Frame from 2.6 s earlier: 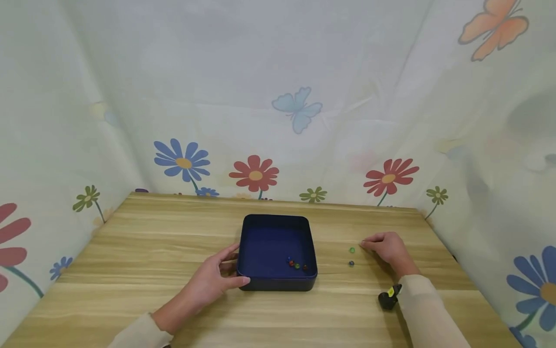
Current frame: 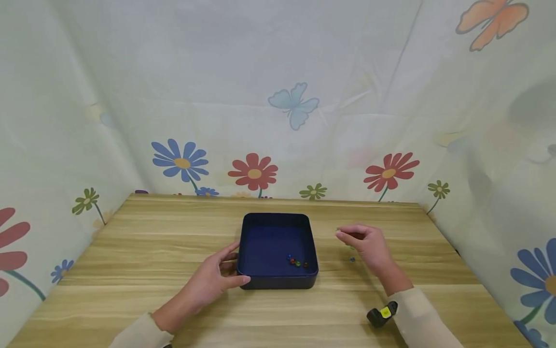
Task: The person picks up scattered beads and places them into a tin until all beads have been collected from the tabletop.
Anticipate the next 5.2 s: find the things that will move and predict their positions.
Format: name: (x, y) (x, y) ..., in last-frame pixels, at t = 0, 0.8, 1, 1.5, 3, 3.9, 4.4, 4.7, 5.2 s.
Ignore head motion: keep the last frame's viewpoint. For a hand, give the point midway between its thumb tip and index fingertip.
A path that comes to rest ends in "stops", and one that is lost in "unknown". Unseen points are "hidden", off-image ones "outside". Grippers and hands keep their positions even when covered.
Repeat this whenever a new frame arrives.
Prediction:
yellow-green glass bead: (338, 230) (322, 227) (318, 226) (311, 225) (291, 224) (279, 228) (274, 233) (274, 236) (273, 239)
right hand: (330, 230) (315, 228) (311, 227) (304, 226) (282, 227) (269, 230) (264, 234) (265, 237) (264, 239)

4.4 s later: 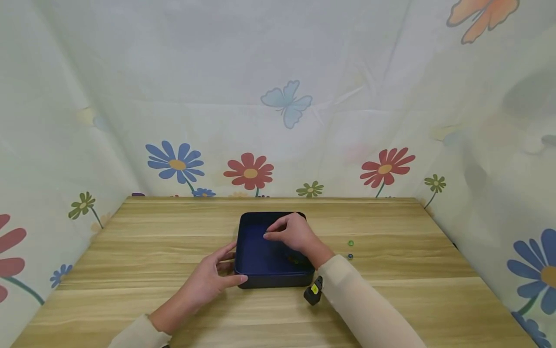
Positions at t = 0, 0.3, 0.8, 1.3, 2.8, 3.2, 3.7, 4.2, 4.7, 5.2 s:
yellow-green glass bead: (266, 233) (266, 235) (266, 239) (267, 242) (285, 260) stops
right hand: (261, 233) (261, 236) (261, 238) (261, 241) (265, 231) (280, 226) (302, 220) (322, 222) (334, 228) (340, 242)

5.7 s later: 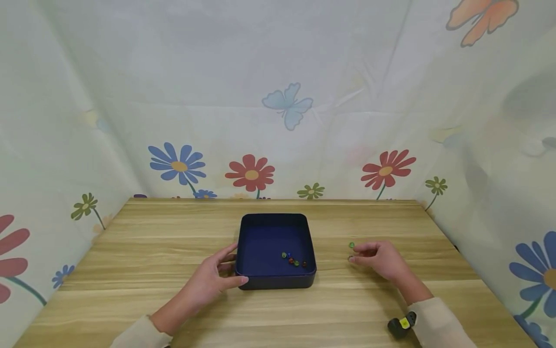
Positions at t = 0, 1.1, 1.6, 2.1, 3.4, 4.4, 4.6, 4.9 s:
dark blue glass bead: (350, 257) (351, 258) (350, 258) (350, 258) (343, 245) (323, 240) (318, 238) (312, 235)
right hand: (344, 253) (342, 258) (342, 259) (341, 259) (334, 246) (315, 241) (310, 239) (304, 235)

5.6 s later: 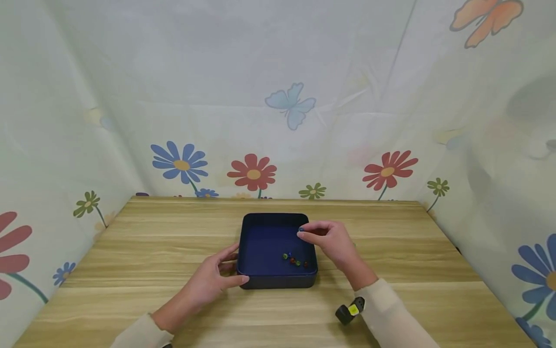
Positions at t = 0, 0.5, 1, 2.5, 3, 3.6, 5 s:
dark blue glass bead: (301, 229) (291, 228) (282, 227) (267, 234) (267, 238) (268, 240) (269, 243)
right hand: (294, 230) (285, 229) (275, 229) (261, 234) (262, 238) (263, 240) (263, 242)

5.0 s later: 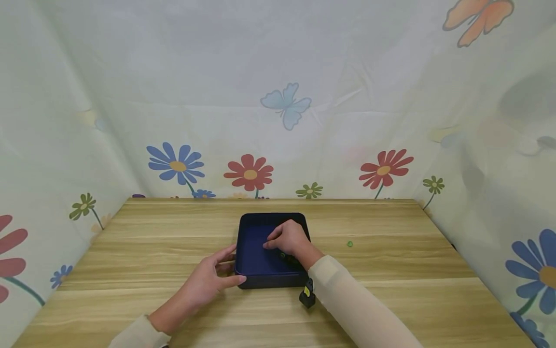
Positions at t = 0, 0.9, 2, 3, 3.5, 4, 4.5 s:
dark blue glass bead: (266, 243) hidden (282, 257) stops
right hand: (261, 242) (264, 235) (294, 223) (332, 227) (340, 230) (341, 238) (342, 241)

